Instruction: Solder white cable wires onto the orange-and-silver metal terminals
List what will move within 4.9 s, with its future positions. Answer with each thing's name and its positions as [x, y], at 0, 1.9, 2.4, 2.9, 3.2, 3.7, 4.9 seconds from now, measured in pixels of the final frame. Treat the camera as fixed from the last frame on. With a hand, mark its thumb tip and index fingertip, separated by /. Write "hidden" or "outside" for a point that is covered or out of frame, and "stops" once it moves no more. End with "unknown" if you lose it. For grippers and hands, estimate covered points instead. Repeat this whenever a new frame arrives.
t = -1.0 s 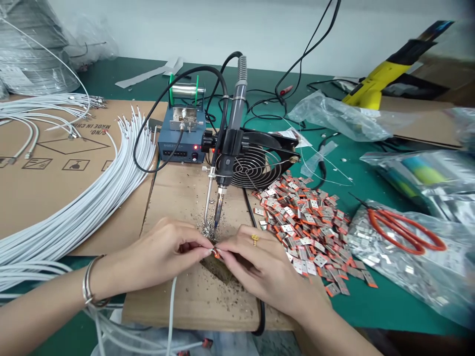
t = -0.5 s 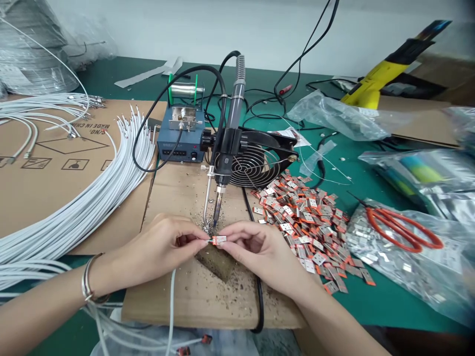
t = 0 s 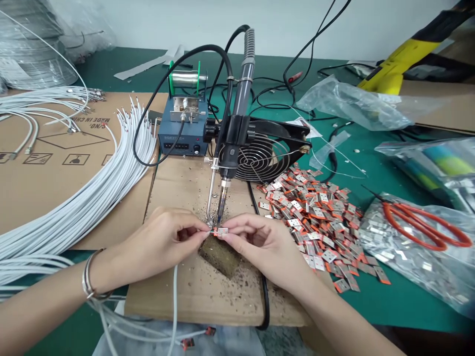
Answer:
white cable: hidden hidden [51, 206] [185, 295] [195, 335] [196, 338] [186, 329]
left hand: [206, 235]/[212, 239] [103, 214]/[100, 217] [56, 192]/[69, 193] [186, 319]/[198, 325] [191, 346]/outside [186, 343]/[200, 348] [184, 333]/[170, 348]

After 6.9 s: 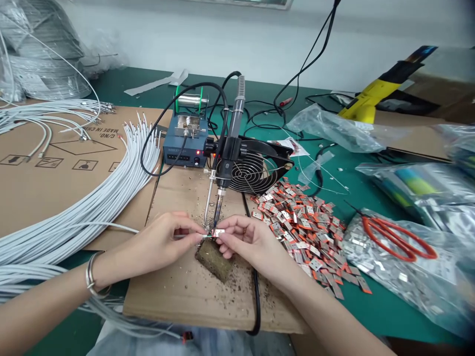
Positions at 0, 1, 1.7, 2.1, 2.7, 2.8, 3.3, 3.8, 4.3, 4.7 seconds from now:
white cable: [115, 225] [120, 225] [124, 225] stops

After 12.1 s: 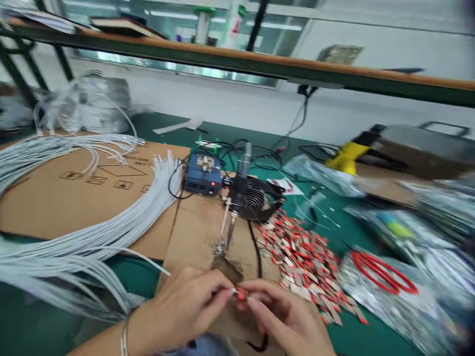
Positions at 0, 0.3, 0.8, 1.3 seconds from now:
white cable: [142, 257] [156, 238] [160, 235] [160, 234]
orange-and-silver metal terminal: hidden [237, 266] [232, 251] [233, 251]
left hand: [225, 291]/[231, 294] [221, 267]/[224, 273] [219, 254]/[221, 258] [219, 253]/[221, 257]

